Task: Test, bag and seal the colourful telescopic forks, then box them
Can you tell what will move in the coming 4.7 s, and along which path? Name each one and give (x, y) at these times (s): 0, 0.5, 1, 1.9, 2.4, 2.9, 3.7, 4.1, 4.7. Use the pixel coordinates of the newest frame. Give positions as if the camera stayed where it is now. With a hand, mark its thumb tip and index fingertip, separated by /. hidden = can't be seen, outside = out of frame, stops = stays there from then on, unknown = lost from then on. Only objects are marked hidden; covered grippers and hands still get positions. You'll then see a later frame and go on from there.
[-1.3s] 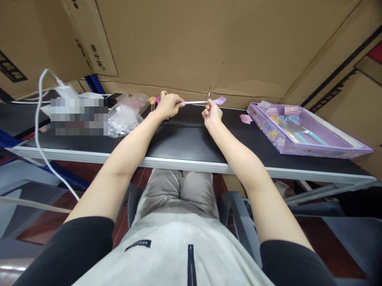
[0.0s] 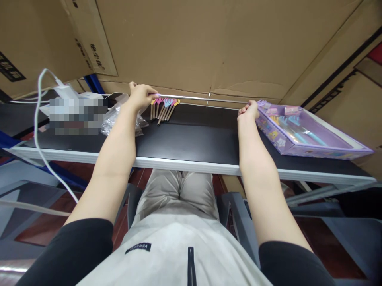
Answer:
left hand: (159, 93)/(158, 97) (164, 97)/(166, 99) (175, 102)/(176, 107) (184, 104)/(185, 108) (173, 96)/(175, 99) (168, 88)/(160, 99) (164, 96)/(163, 99) (167, 99)/(168, 101) (184, 108)/(182, 113)
right hand: (249, 101)/(251, 105) (237, 94)/(240, 103) (221, 93)/(225, 103) (210, 95)/(214, 102) (233, 92)/(236, 97) (249, 96)/(253, 102) (248, 86)/(250, 99) (233, 85)/(234, 100) (208, 88)/(213, 104)

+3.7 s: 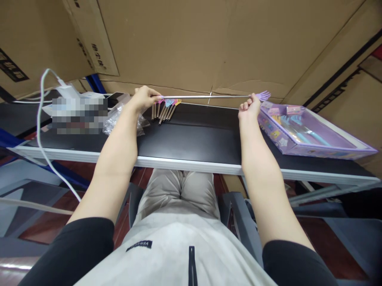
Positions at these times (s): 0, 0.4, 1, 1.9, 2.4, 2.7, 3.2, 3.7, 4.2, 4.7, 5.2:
purple telescopic fork: (205, 97) (201, 98) (199, 103) (198, 113) (194, 117) stops
left hand: (165, 96)/(164, 99) (168, 99)/(169, 100) (185, 107)/(183, 112) (196, 116)/(192, 122) (195, 118)/(191, 124) (194, 118)/(191, 124) (193, 116)/(192, 120) (192, 116)/(192, 120) (188, 119)/(189, 115) stops
right hand: (250, 85)/(252, 99) (235, 85)/(235, 100) (210, 87)/(214, 103) (198, 107)/(199, 110) (194, 115)/(194, 116) (195, 117)/(194, 116) (196, 119)/(193, 115) (196, 120)/(194, 117) (203, 121)/(199, 116) stops

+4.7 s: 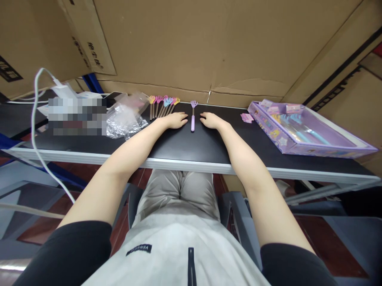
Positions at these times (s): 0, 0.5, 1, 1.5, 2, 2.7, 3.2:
left hand: (186, 120)/(187, 116) (185, 119)/(186, 115) (147, 110)/(140, 101) (147, 111)/(139, 103) (154, 102)/(145, 92) unknown

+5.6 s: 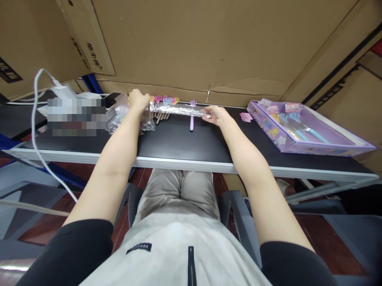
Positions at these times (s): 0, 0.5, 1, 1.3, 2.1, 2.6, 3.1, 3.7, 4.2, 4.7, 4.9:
purple telescopic fork: (192, 116) (192, 116) (192, 116) (192, 116) (192, 116) (192, 116) (193, 113) (202, 110) stops
left hand: (147, 98)/(146, 97) (154, 101)/(146, 98) (156, 102)/(145, 99) (166, 101)/(163, 96) (182, 121)/(185, 108) (177, 115)/(181, 106) (178, 118)/(180, 110) (183, 123)/(181, 116) stops
right hand: (205, 109)/(206, 107) (205, 110)/(204, 107) (205, 110)/(204, 107) (205, 110)/(203, 108) (198, 110)/(197, 107) (203, 112)/(201, 113) (196, 119)/(195, 120) (215, 117)/(213, 115) (214, 117)/(211, 113) (216, 118)/(209, 112) (221, 119)/(212, 113)

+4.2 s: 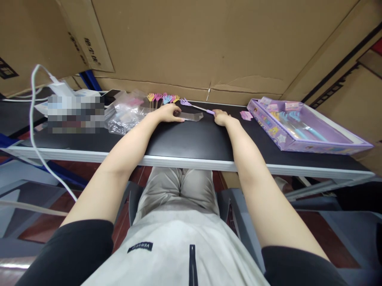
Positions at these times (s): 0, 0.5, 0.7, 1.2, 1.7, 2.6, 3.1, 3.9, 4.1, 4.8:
purple telescopic fork: (200, 108) (199, 108) (202, 109) (208, 113) (208, 110) (213, 114) (212, 115) (203, 116) (199, 116) (192, 118)
right hand: (214, 116)/(211, 111) (217, 116)/(209, 110) (221, 117)/(213, 111) (222, 116)/(218, 114) (221, 114)/(218, 113) (220, 114)/(221, 113) (221, 113)/(221, 113) (209, 119)/(209, 117) (205, 119)/(206, 118) (203, 120)/(202, 119)

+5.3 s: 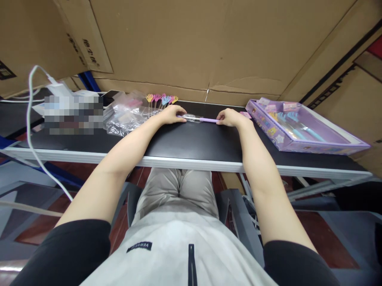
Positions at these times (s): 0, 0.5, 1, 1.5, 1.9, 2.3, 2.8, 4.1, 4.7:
purple telescopic fork: (191, 118) (187, 117) (183, 116) (181, 115) (180, 116) (180, 116) (189, 116) (193, 118) (193, 118)
clear plastic sleeve bag: (173, 115) (174, 115) (177, 115) (179, 115) (178, 115) (178, 116) (188, 114) (194, 116) (194, 116)
left hand: (185, 121)/(187, 116) (186, 120)/(188, 116) (189, 120)/(191, 116) (190, 121)/(193, 117) (190, 120)/(193, 117) (190, 121)/(193, 117) (192, 120)/(198, 123) (178, 119)/(183, 117) (178, 119)/(184, 116)
right hand: (215, 125)/(215, 123) (211, 123)/(210, 122) (211, 122)/(208, 121) (210, 121)/(205, 120) (208, 122)/(204, 119) (207, 124)/(204, 122) (201, 135)/(208, 132) (207, 124)/(204, 118) (207, 124)/(204, 118)

